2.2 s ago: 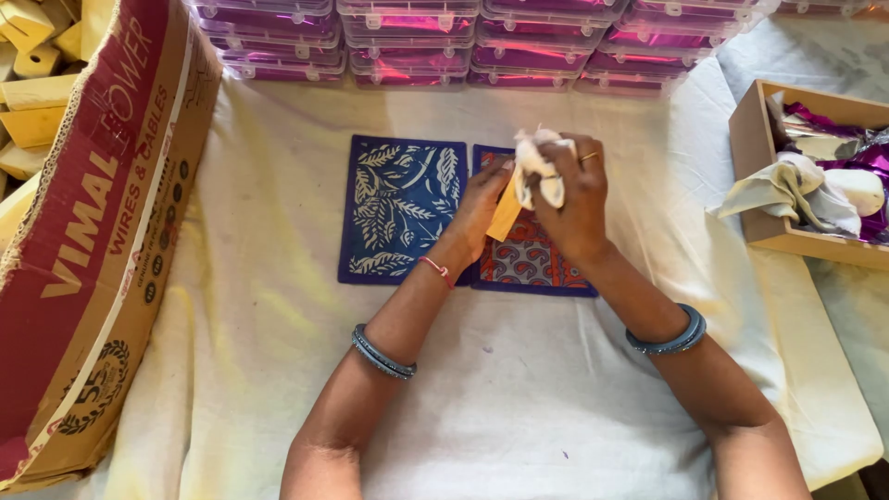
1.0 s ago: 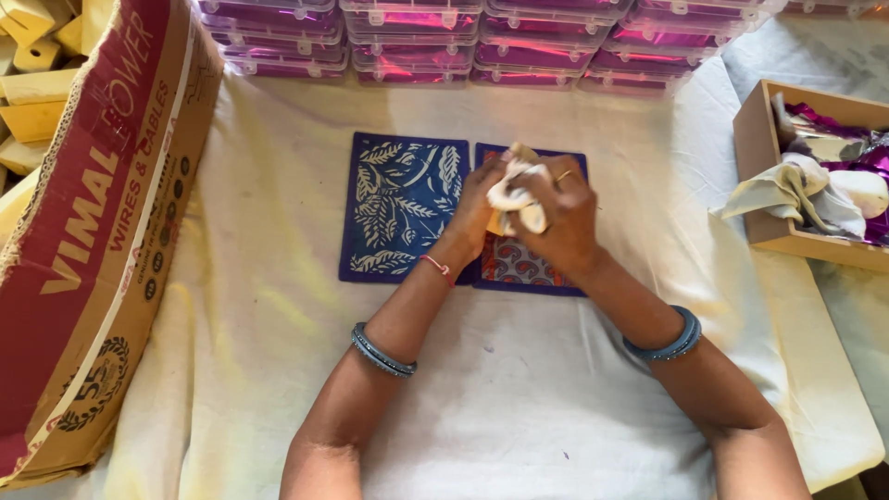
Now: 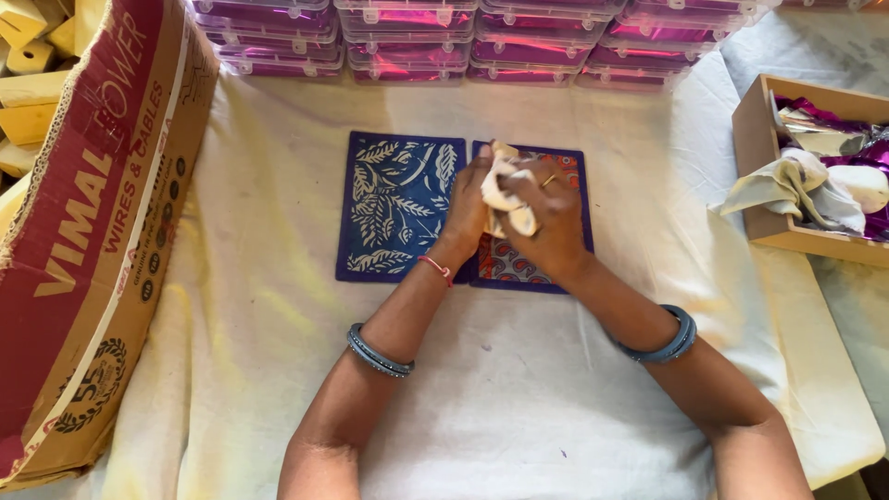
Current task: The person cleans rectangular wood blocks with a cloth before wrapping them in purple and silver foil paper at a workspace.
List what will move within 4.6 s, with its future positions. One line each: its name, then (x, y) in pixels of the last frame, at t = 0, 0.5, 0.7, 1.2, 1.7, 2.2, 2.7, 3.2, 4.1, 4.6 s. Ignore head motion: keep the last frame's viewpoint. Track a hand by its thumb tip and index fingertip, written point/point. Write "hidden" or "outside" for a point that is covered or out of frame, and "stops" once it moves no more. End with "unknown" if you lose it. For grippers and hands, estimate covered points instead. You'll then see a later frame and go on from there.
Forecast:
white cleaning cloth: (507, 193) (487, 234) (482, 244) (521, 187) (517, 185) (539, 171) (501, 205) (490, 222) (513, 192) (522, 185)
grooved wood block with dark streak: (497, 187) (477, 174) (468, 173) (500, 187) (499, 185) (512, 206) (489, 168) (483, 170) (500, 188) (505, 202)
left hand: (487, 150)/(510, 155) (456, 142)/(477, 146) (441, 143)/(466, 147) (482, 146)/(507, 158) (486, 148)/(507, 169) (505, 155)/(524, 174) (474, 146)/(496, 163) (466, 145)/(483, 156) (498, 158)/(511, 158) (501, 155)/(519, 162)
right hand: (501, 206)/(505, 176) (478, 247)/(479, 224) (477, 256)/(476, 231) (516, 188)/(523, 169) (504, 193)/(518, 169) (528, 179)/(538, 159) (493, 211)/(503, 187) (482, 232)/(488, 204) (505, 202)/(515, 178) (513, 198)/(523, 170)

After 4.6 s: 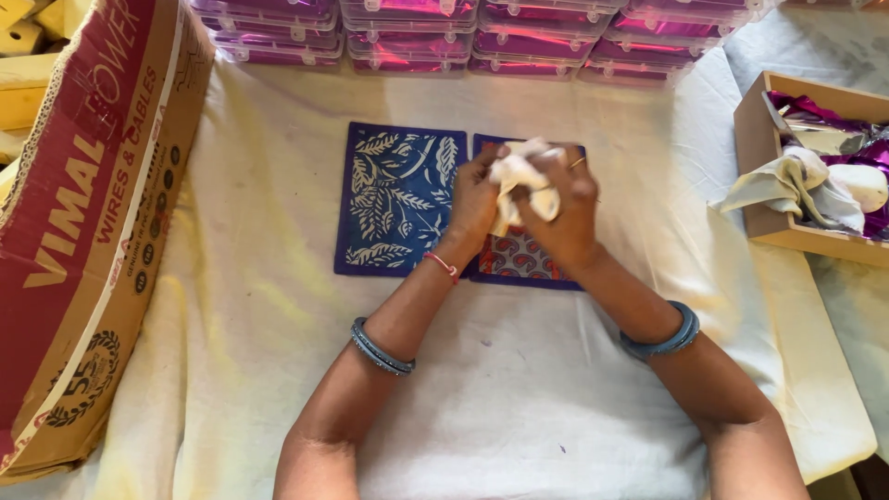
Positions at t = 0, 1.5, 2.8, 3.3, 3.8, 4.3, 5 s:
white cleaning cloth: (525, 181) (491, 211) (504, 201) (543, 163) (489, 216) (509, 199) (498, 215)
grooved wood block with dark streak: (506, 197) (484, 160) (506, 164) (510, 202) (480, 165) (492, 167) (491, 170)
left hand: (503, 150)/(520, 157) (468, 132)/(496, 142) (494, 143)/(511, 139) (522, 159)/(534, 155) (470, 133)/(477, 146) (489, 139)/(501, 151) (485, 140)/(493, 149)
right hand: (515, 193)/(526, 165) (487, 220)/(489, 191) (498, 214)/(503, 187) (539, 168)/(548, 143) (483, 229)/(483, 199) (505, 206)/(512, 179) (491, 223)/(492, 189)

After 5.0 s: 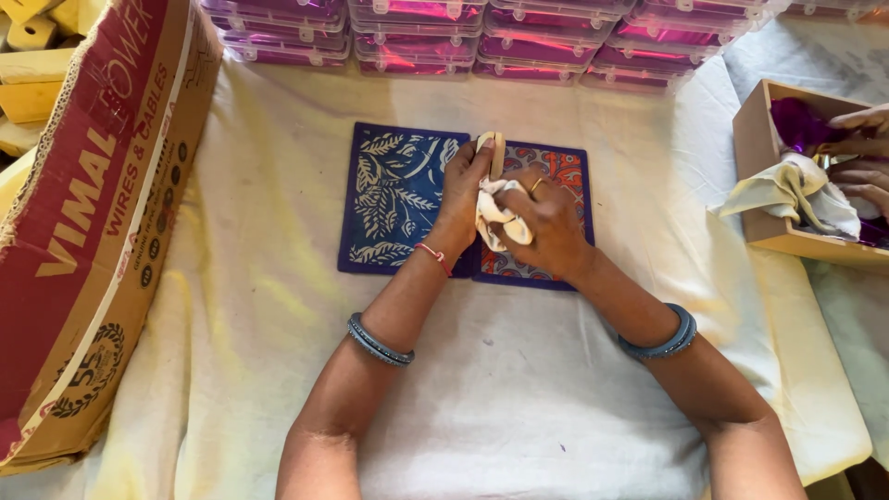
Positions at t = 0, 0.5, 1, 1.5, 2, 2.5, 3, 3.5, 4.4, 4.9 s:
white cleaning cloth: (500, 214) (525, 181) (509, 195) (552, 159) (495, 210) (547, 165) (543, 170) (483, 225) (543, 164) (490, 224)
grooved wood block with dark streak: (493, 169) (495, 176) (494, 166) (514, 196) (481, 162) (514, 201) (510, 199) (463, 160) (511, 198) (466, 162)
left hand: (488, 140)/(495, 149) (492, 139)/(505, 149) (484, 139)/(500, 146) (519, 153)/(526, 139) (468, 133)/(482, 127) (521, 149)/(530, 141) (518, 148)/(520, 134) (449, 123)/(470, 128) (515, 148)/(526, 137) (456, 119)/(467, 115)
right hand: (493, 222)/(494, 189) (516, 185)/(527, 160) (496, 187)/(512, 177) (541, 153)/(554, 152) (491, 204)/(500, 188) (534, 157)/(539, 144) (532, 166)/(538, 154) (480, 223)/(489, 200) (533, 163)/(538, 151) (481, 220)/(486, 205)

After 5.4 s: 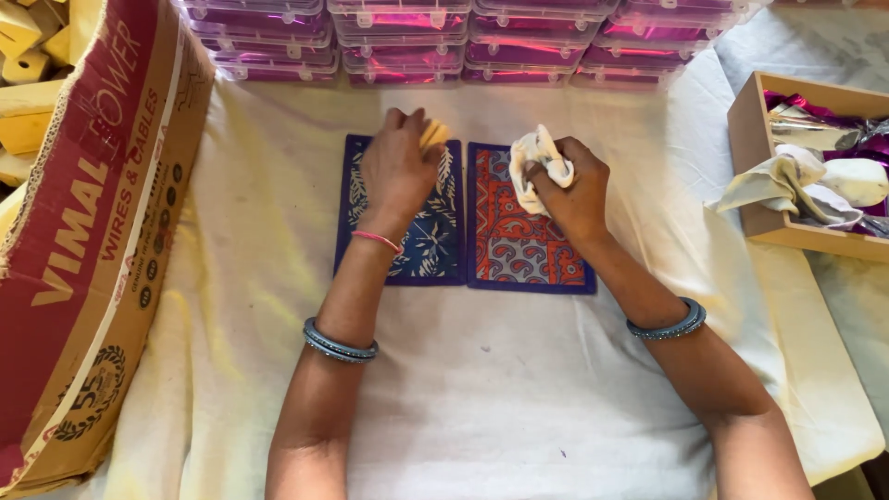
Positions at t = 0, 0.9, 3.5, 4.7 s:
white cleaning cloth: (539, 167) (509, 181) (507, 189) (522, 176)
grooved wood block with dark streak: (431, 139) (316, 144) (313, 175) (313, 175)
left hand: (440, 144)/(420, 110) (324, 151)/(305, 142) outside (478, 163)/(508, 160)
right hand: (530, 163)/(540, 157) (511, 192)/(514, 166) (509, 207)/(517, 170) (517, 184)/(525, 156)

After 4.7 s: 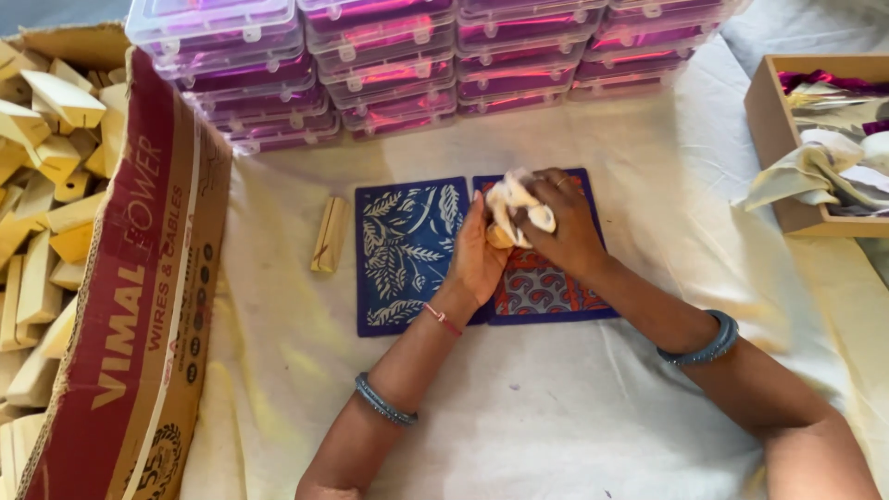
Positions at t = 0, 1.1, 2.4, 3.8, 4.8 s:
white cleaning cloth: (518, 206) (509, 229) (496, 240) (544, 194) (520, 204)
plain pale wood block: (501, 228) (508, 211) (500, 206) (509, 233) (501, 239)
left hand: (476, 196)/(505, 189) (487, 204)/(507, 186) (453, 187)/(503, 176) (478, 196)/(519, 200) (481, 193)/(525, 202)
right hand: (515, 214)/(518, 186) (512, 245)/(508, 213) (497, 247)/(498, 216) (519, 197)/(528, 180) (508, 216)/(510, 176)

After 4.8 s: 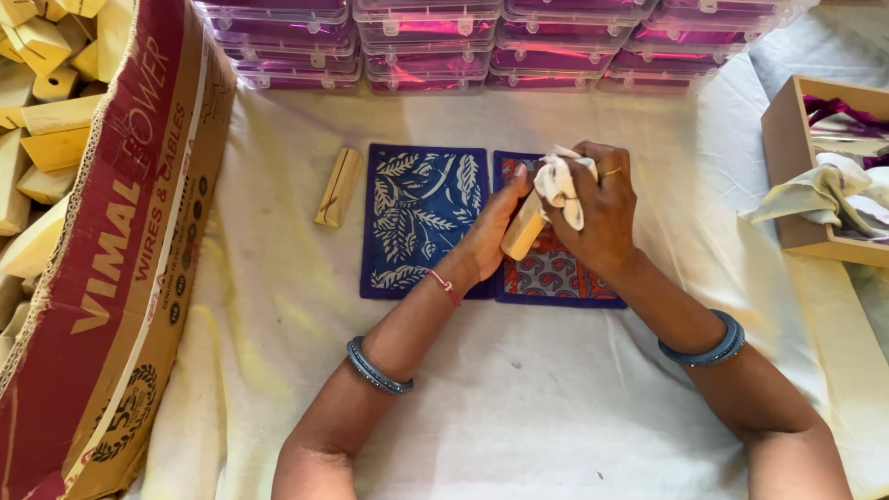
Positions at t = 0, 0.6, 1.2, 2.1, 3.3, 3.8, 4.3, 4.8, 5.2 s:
white cleaning cloth: (561, 185) (508, 250) (559, 184) (570, 183) (561, 187) (518, 241) (550, 199) (568, 183) (576, 176)
plain pale wood block: (529, 219) (522, 189) (523, 216) (529, 215) (527, 221) (532, 197) (525, 228) (530, 219) (535, 229)
left hand: (519, 170)/(557, 186) (505, 170)/(531, 169) (523, 181)/(545, 185) (513, 171)/(547, 190) (498, 160)/(550, 163) (498, 161)/(544, 158) (514, 169)/(556, 185) (511, 167)/(550, 172) (529, 181)/(555, 194)
right hand: (545, 195)/(557, 155) (502, 260)/(498, 229) (543, 189)/(559, 157) (556, 192)/(570, 157) (544, 201)/(557, 166) (515, 251)/(511, 221) (539, 214)/(548, 175) (552, 193)/(564, 162) (549, 190)/(556, 167)

